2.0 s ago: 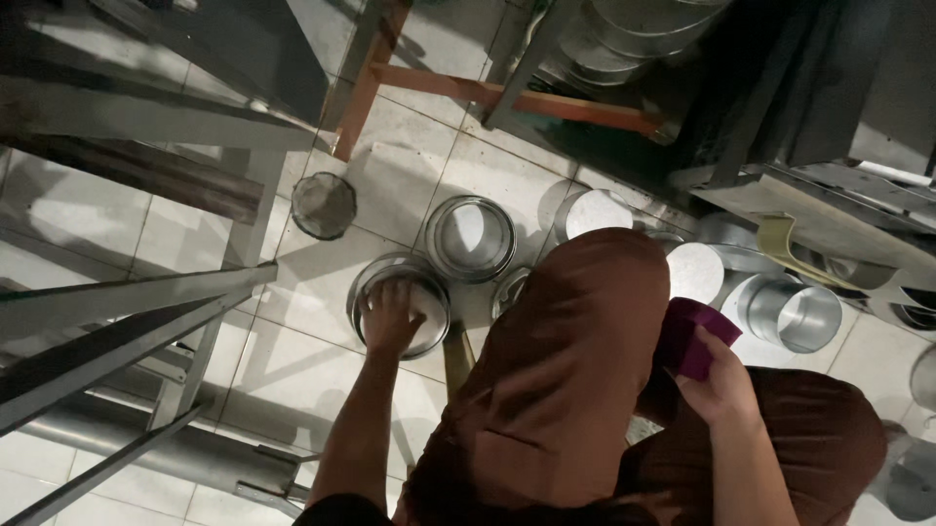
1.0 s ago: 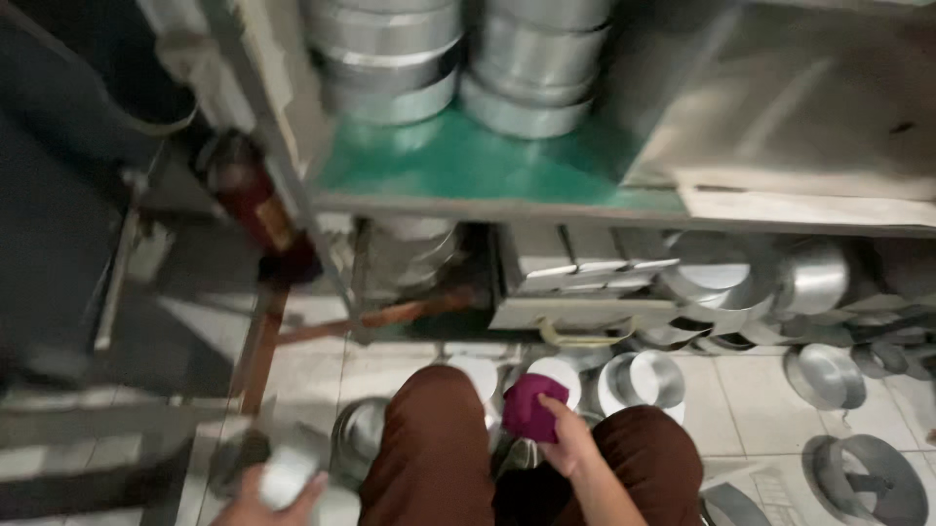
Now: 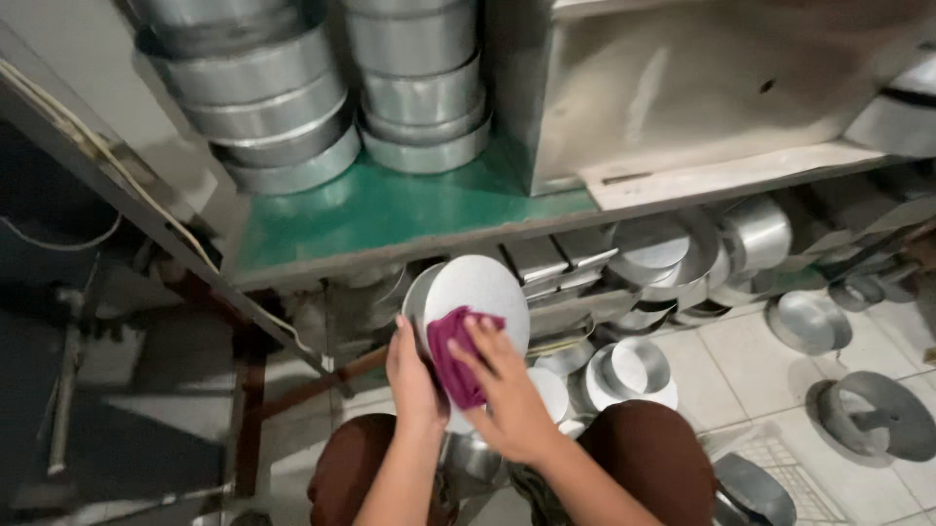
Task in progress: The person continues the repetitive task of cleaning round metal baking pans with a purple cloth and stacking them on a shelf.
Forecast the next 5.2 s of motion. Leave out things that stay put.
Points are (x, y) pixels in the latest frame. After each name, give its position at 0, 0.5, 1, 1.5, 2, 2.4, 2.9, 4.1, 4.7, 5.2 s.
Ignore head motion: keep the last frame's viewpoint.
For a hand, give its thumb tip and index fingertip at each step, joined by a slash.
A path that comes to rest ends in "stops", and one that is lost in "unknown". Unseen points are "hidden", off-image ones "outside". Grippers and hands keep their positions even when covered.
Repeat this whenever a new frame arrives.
round metal baking pan: (467, 324) (466, 344) (472, 356) (474, 358) (482, 357) (471, 366) (469, 379) (472, 370) (473, 375) (466, 376)
purple cloth: (462, 352) (462, 378) (479, 384) (490, 337) (474, 354) (514, 328) (494, 353) (514, 339) (504, 357) (489, 363)
left hand: (406, 329)/(427, 330) (412, 344)/(431, 348) (421, 348)/(442, 351) (426, 351)/(447, 351) (427, 351)/(451, 358) (431, 362)/(446, 374) (466, 381)/(435, 406) (461, 383)/(428, 409) (460, 381)/(436, 405) (457, 377)/(429, 404)
right hand: (465, 399)/(460, 345) (468, 426)/(458, 377) (484, 425)/(472, 375) (476, 385)/(480, 337) (465, 404)/(467, 351) (508, 361)/(516, 322) (503, 386)/(495, 353) (514, 363)/(509, 344) (516, 379)/(500, 363) (507, 394)/(489, 370)

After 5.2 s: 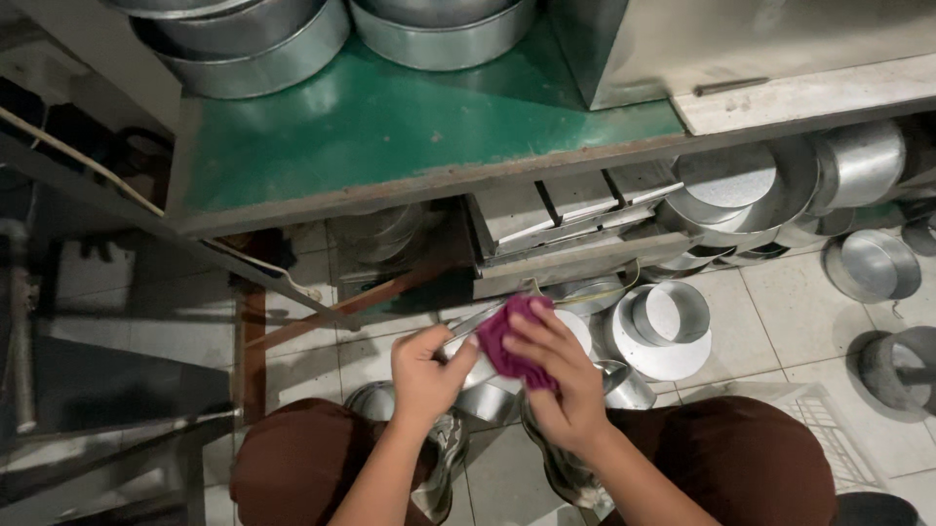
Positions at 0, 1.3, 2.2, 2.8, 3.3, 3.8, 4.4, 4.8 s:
round metal baking pan: (486, 345) (518, 358) (480, 339) (479, 341) (475, 331) (480, 338) (502, 336) (521, 342)
purple cloth: (516, 339) (576, 318) (510, 345) (504, 338) (510, 339) (540, 314) (564, 314) (601, 301)
left hand: (473, 345)/(439, 377) (493, 359)/(488, 352) (444, 319)/(431, 369) (445, 318)/(431, 365) (428, 317)/(413, 363) (427, 324)/(416, 362) (425, 332)/(428, 338) (462, 341)/(462, 316)
right hand: (538, 378)/(517, 349) (571, 329)/(553, 331) (531, 392)/(505, 363) (517, 393)/(496, 358) (532, 379)/(505, 351) (539, 353)/(534, 314) (577, 312)/(552, 302) (596, 312)/(600, 298)

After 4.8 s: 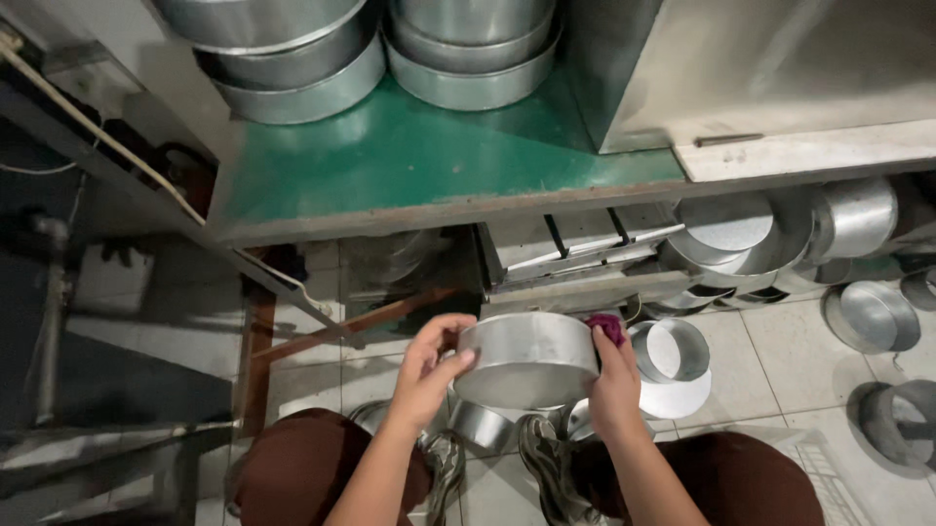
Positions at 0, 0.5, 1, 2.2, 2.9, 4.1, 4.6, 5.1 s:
round metal baking pan: (526, 361) (498, 363) (485, 357) (491, 354) (491, 348) (491, 360) (517, 367) (500, 358)
purple cloth: (605, 327) (499, 370) (510, 345) (495, 373) (508, 367) (540, 342) (593, 338) (510, 361)
left hand: (471, 356)/(472, 332) (463, 337)/(465, 377) (456, 334)/(442, 377) (461, 333)/(446, 376) (451, 330)/(434, 371) (447, 338)/(430, 372) (461, 341)/(459, 355) (479, 336)/(473, 377)
right hand: (600, 337)/(604, 325) (500, 418)/(482, 378) (520, 404)/(504, 361) (503, 430)/(483, 389) (528, 413)/(499, 391) (549, 395)/(540, 356) (582, 353)/(569, 331) (515, 410)/(486, 375)

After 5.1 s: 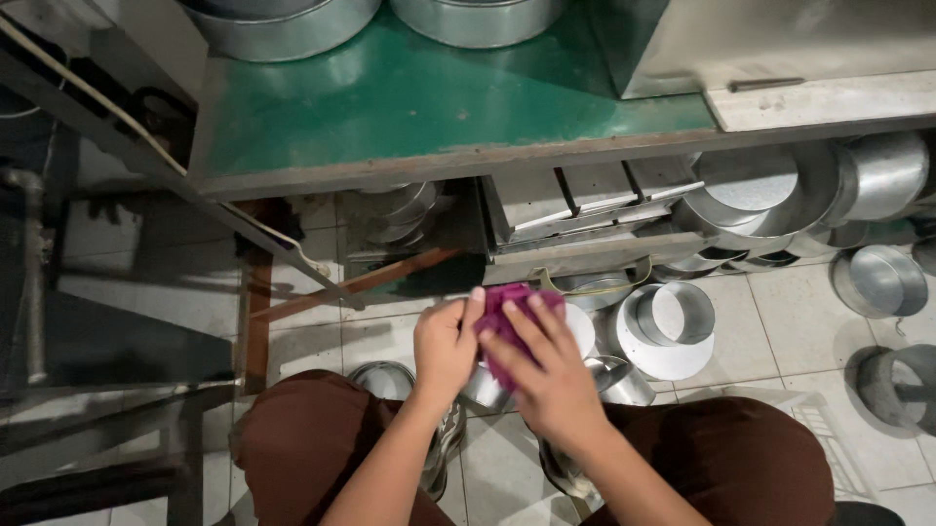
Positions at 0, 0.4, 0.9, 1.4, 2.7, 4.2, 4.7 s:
round metal baking pan: (505, 324) (492, 321) (489, 323) (491, 317) (473, 351) (467, 450) (469, 443)
purple cloth: (515, 327) (505, 340) (520, 324) (502, 328) (507, 346) (500, 490) (484, 491)
left hand: (482, 301)/(476, 343) (461, 294)/(442, 338) (463, 295)/(443, 341) (459, 292)/(442, 337) (437, 316)/(436, 371) (444, 428)/(441, 461) (438, 427)/(434, 460)
right hand: (519, 377)/(490, 342) (507, 392)/(490, 351) (533, 374)/(514, 335) (515, 389)/(492, 353) (522, 401)/(492, 364) outside/(487, 502) outside/(476, 508)

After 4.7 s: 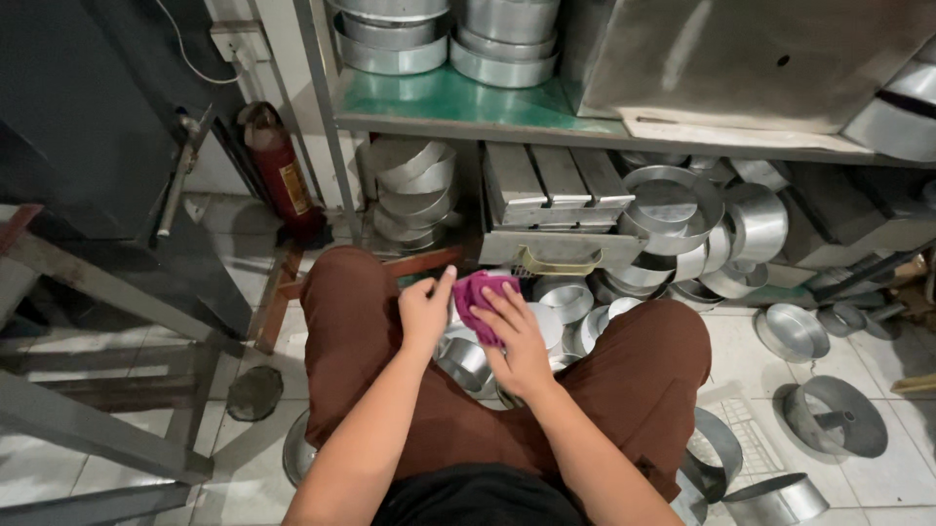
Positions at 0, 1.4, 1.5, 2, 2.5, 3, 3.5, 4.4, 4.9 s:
round metal baking pan: (472, 301) (490, 304) (499, 305) (504, 310) (490, 316) (483, 293) (488, 295) (488, 304) (490, 316)
purple cloth: (484, 302) (514, 282) (498, 290) (505, 288) (522, 280) (502, 287) (481, 303) (532, 277) (528, 281)
left hand: (454, 282)/(445, 315) (457, 276)/(474, 295) (461, 276)/(477, 292) (462, 278)/(481, 292) (469, 282)/(477, 296) (434, 263)/(465, 286) (434, 274)/(466, 292) (458, 272)/(463, 299) (473, 302)/(474, 323)
right hand: (489, 337)/(478, 311) (497, 319)/(497, 285) (482, 329)/(480, 296) (478, 328)/(487, 287) (501, 313)/(521, 275) (473, 327)/(485, 287) (469, 340)/(467, 302) (524, 302)/(540, 273) (532, 299)/(530, 288)

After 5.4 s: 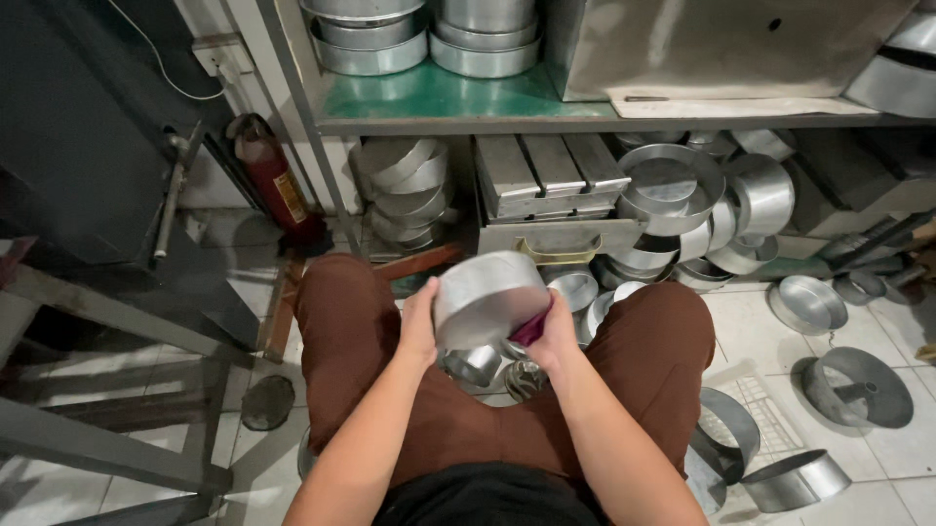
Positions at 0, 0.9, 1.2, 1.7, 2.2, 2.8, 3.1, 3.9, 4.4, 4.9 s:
round metal baking pan: (490, 300) (471, 311) (469, 303) (467, 301) stops
purple cloth: (529, 326) (478, 298) (483, 296) (480, 287) (500, 283) (479, 293) (492, 284) (489, 286) (494, 291) (497, 283)
left hand: (443, 282)/(452, 295) (455, 290)/(458, 321) (442, 286)/(454, 314) (443, 285)/(452, 311) (444, 286)/(444, 318) (451, 285)/(449, 319) (449, 286)/(449, 317) (446, 285)/(451, 316) (437, 284)/(448, 308) (431, 282)/(442, 313)
right hand: (542, 291)/(525, 299) (480, 316)/(479, 284) (466, 338)/(481, 290) (484, 323)/(480, 298) (505, 309)/(506, 291) (481, 322)/(475, 296) (495, 316)/(489, 296) (485, 325)/(484, 298) (488, 328)/(492, 290) (515, 315)/(503, 289)

